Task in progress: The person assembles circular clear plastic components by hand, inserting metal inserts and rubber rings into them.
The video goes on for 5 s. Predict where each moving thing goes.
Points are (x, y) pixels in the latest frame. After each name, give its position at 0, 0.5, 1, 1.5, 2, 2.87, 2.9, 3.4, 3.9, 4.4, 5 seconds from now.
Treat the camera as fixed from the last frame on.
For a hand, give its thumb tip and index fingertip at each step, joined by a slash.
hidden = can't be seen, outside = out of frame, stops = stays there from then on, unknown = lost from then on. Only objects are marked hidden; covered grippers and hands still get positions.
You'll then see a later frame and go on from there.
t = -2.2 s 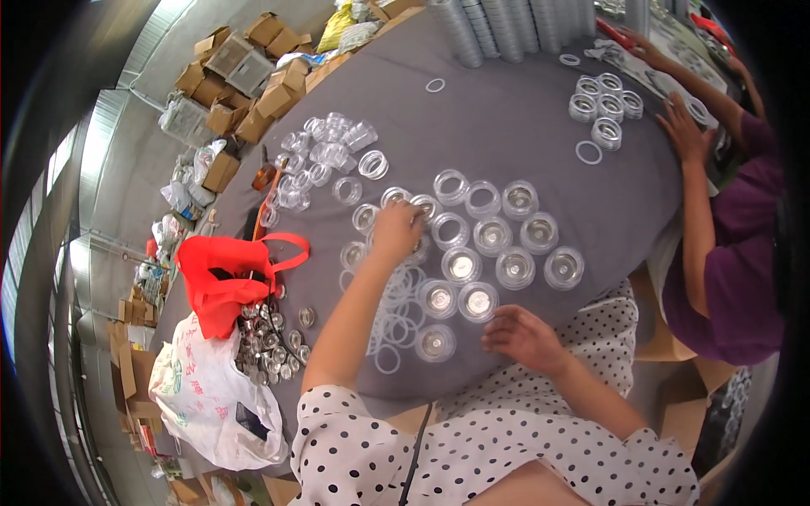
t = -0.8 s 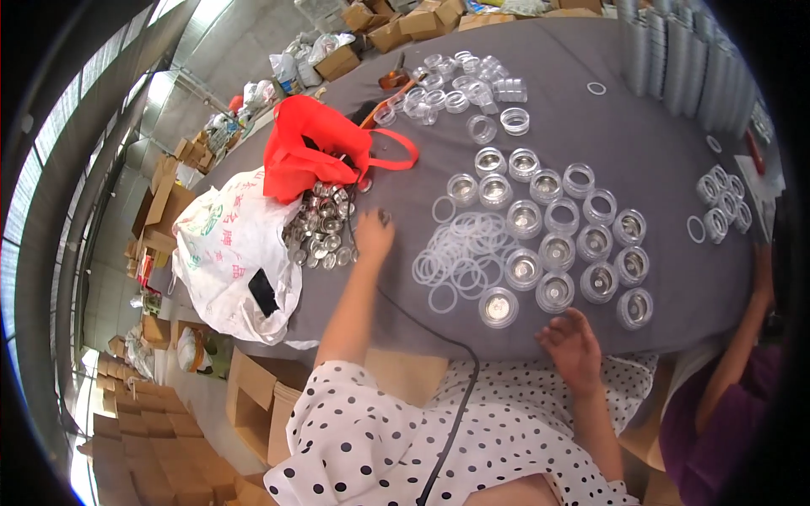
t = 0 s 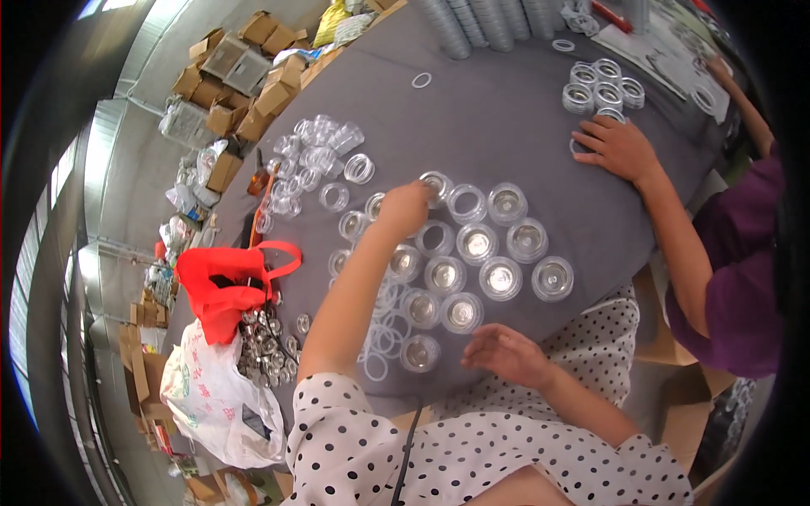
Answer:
round metal insert: hidden hidden hidden (299, 325) (312, 303) (315, 283) (325, 277) (435, 234) stops
round metal insert: hidden hidden hidden hidden hidden hidden hidden hidden hidden (264, 300) (285, 289)
left hand: (422, 201)/(431, 196) (423, 212)/(435, 192) (430, 210)/(432, 201) (323, 276)/(315, 269) (318, 308)/(316, 305) (325, 290)/(319, 283) (332, 284)/(326, 277) (428, 251)/(435, 240) (423, 261)/(440, 249) (417, 247)/(421, 227) (298, 292)/(284, 289)
right hand: (504, 337)/(476, 332) (494, 345)/(467, 344) (491, 343)/(465, 345) (506, 329)/(479, 327) (508, 329)/(482, 324) (507, 328)/(479, 325) (507, 328)/(479, 325) (501, 332)/(475, 329) (495, 342)/(468, 339) (514, 329)/(488, 325) (518, 320)/(492, 315)

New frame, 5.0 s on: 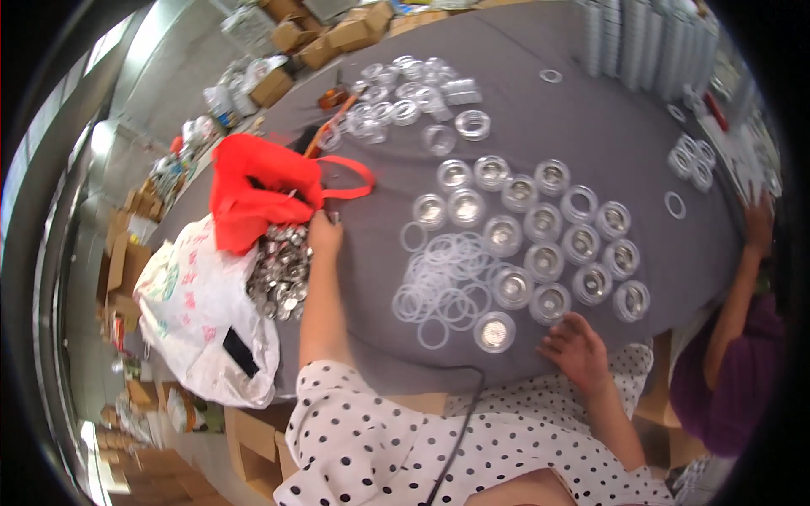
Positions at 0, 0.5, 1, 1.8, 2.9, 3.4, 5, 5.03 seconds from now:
clear plastic housing: (552, 177) (552, 177) (552, 177) (552, 177) (537, 142) (531, 138) (560, 120) (560, 119)
clear plastic housing: (580, 204) (580, 204) (580, 204) (580, 204) (572, 149) (565, 141) (589, 131) (589, 130)
clear plastic housing: (543, 223) (543, 223) hidden hidden (545, 169) (540, 165) (567, 151) (567, 151)
clear housing with metal insert: (613, 219) (613, 219) (613, 219) (613, 219) (626, 179) (620, 172) (655, 178) (655, 177)
clear housing with metal insert: (620, 258) (620, 258) (620, 258) (620, 258) (637, 210) (633, 202) (644, 204) (645, 204)
clear housing with metal insert: (581, 244) (581, 244) (581, 244) (581, 244) (594, 172) (587, 163) (630, 167) (629, 166)
clear housing with metal insert: (632, 301) (632, 301) (632, 301) (632, 301) hidden (612, 224) hidden hidden
clear housing with metal insert: (592, 283) (592, 283) (592, 283) (592, 283) (603, 205) (597, 194) (617, 192) (616, 191)
clear housing with metal insert: (549, 304) (549, 304) (549, 304) (549, 304) (583, 237) (582, 228) stops
clear housing with metal insert: (495, 331) (495, 331) (495, 331) (495, 331) (545, 233) (539, 233) (546, 240) (546, 240)
clear housing with metal insert: (511, 287) (511, 287) (511, 287) (511, 287) hidden (495, 218) (519, 211) (520, 211)
clear housing with metal insert: (544, 262) (544, 262) (544, 262) (544, 262) (568, 195) (562, 190) (584, 186) (584, 186)
clear housing with metal insert: (502, 235) (502, 235) (502, 235) (502, 235) (502, 235) (502, 235) (553, 194) (553, 194)
clear plastic housing: (519, 192) (519, 192) hidden hidden (507, 175) (503, 174) (539, 163) (540, 162)
clear housing with metal insert: (491, 173) (491, 173) (491, 173) (491, 173) (482, 159) (478, 158) (545, 134) (545, 134)
clear housing with metal insert: (454, 176) (454, 176) (454, 176) (454, 176) (454, 176) (449, 174) (515, 143) (515, 142)
clear housing with metal insert: (430, 210) (430, 210) (430, 210) (430, 210) (430, 210) (433, 203) (510, 172) (510, 172)
round metal insert: (332, 216) (506, 195) (593, 201) (586, 202) hidden (565, 141) hidden hidden
left hand: (340, 224)/(324, 216) (497, 207)/(496, 183) (567, 214)/(570, 202) (561, 219)/(569, 205) (560, 250)/(555, 198) (494, 242)/(454, 182) (526, 239)/(512, 172) (530, 244)/(517, 176)
right hand: (591, 326)/(570, 314) (580, 328)/(557, 315) (572, 331)/(550, 319) (575, 334)/(557, 322) (572, 254)/(610, 209) (576, 247)/(614, 205) (572, 250)/(609, 209) (572, 250)/(608, 208)

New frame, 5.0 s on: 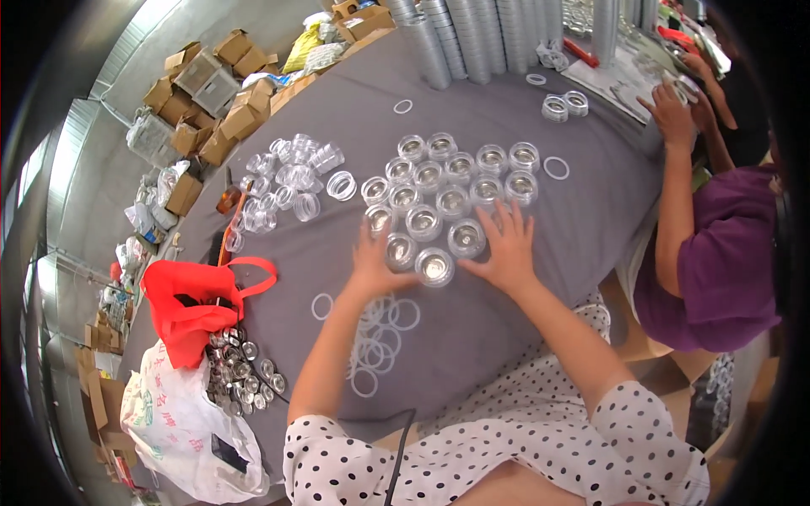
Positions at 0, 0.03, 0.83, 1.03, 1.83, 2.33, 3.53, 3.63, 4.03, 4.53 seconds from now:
clear housing with metal insert: (467, 238) (466, 237) hidden hidden hidden hidden (474, 219) stops
clear housing with metal insert: (434, 266) (435, 265) (438, 230) stops
clear housing with metal insert: (400, 250) (402, 250) (403, 225) stops
clear housing with metal insert: (424, 223) (424, 222) (428, 198) stops
clear plastic ring: hidden hidden hidden hidden hidden hidden (452, 301) (468, 293) (512, 271) (524, 271)
clear plastic ring: hidden hidden hidden hidden hidden hidden (438, 305) (450, 301) (494, 288) (489, 300)
clear plastic ring: hidden hidden hidden hidden hidden hidden (419, 270) (417, 269) (453, 296) (449, 295)
left hand: (418, 272)/(384, 218) (424, 275)/(390, 219) (356, 191)/(324, 172) (337, 155)/(304, 142) (321, 210)/(322, 197) (329, 264)/(340, 249) (422, 293)/(409, 274) (423, 294)/(410, 277) (461, 320)/(450, 285) (445, 314)/(435, 283)
right hand: (465, 263)/(484, 210) (465, 263)/(484, 210) (432, 261)/(431, 218) (433, 248)/(436, 207) (437, 237)/(436, 202) (450, 235)/(450, 200) (464, 288)/(445, 277) (479, 283)/(468, 271) (499, 282)/(517, 247) (510, 284)/(522, 249)

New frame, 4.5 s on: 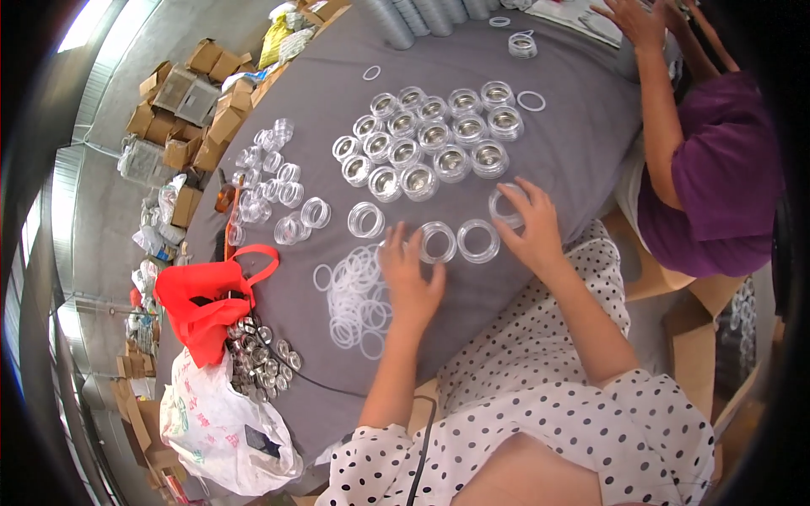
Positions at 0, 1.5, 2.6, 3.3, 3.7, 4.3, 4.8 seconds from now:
clear plastic ring: (315, 213) (315, 213) (310, 211) (373, 221) stops
clear plastic ring: hidden hidden hidden (302, 224) (320, 226) (342, 205) (342, 205)
clear plastic ring: hidden (285, 231) (285, 231) (285, 231) (285, 231) (286, 231) (318, 243)
left hand: (438, 263)/(421, 233) (432, 278)/(431, 262) (324, 215)/(315, 204) (324, 226)/(315, 214) (324, 231)/(310, 217) (296, 234)/(281, 228) (298, 244)/(294, 239)

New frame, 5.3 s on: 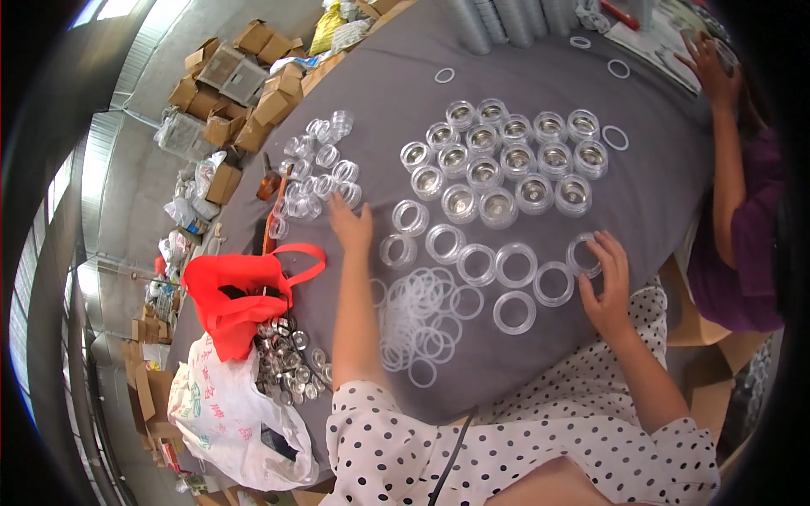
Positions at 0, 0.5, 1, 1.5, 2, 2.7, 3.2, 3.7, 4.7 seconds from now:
clear plastic ring: (348, 195) (368, 209) (385, 224) stops
clear plastic ring: (344, 172) (344, 172) (351, 172) (400, 185) stops
left hand: (365, 205)/(341, 189) (360, 220)/(359, 215) (361, 188)/(341, 171) (389, 195)/(387, 184) (317, 211)/(301, 212) (329, 254)/(317, 239) (322, 288)/(303, 282) (315, 314)/(297, 304) (341, 284)/(326, 272)
right hand: (585, 276)/(592, 244) (585, 274)/(590, 243) (593, 283)/(597, 253) (592, 276)/(594, 246) (587, 285)/(595, 254) (578, 276)/(587, 247) (574, 272)/(585, 244) (575, 273)/(586, 245) (565, 267)/(580, 237)

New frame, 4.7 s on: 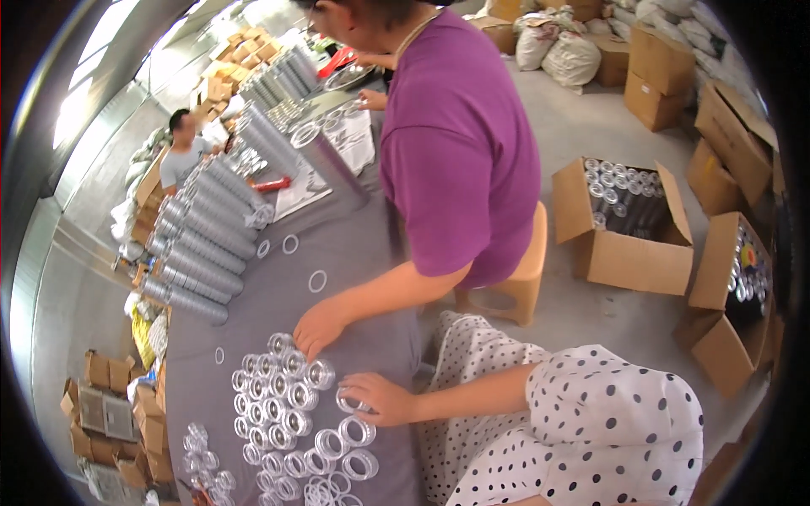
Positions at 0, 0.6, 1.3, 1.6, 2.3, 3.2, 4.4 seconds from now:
handful of metal inserts: hidden outside (349, 474) (347, 473) (355, 478) (377, 407) (379, 412)
round metal insert: hidden hidden hidden (329, 471) (336, 481) (287, 474) (297, 466)
left hand: outside outside/(284, 502) (359, 476)/(350, 474) (337, 486)/(330, 482) (337, 493)/(332, 483) (295, 469)/(278, 468) (309, 477)/(298, 467)
right hand: (358, 413)/(343, 393) (320, 478)/(305, 470) (336, 450)/(330, 467) (336, 451)/(328, 464) (340, 465)/(337, 473) (369, 404)/(361, 406) (371, 411)/(366, 415)

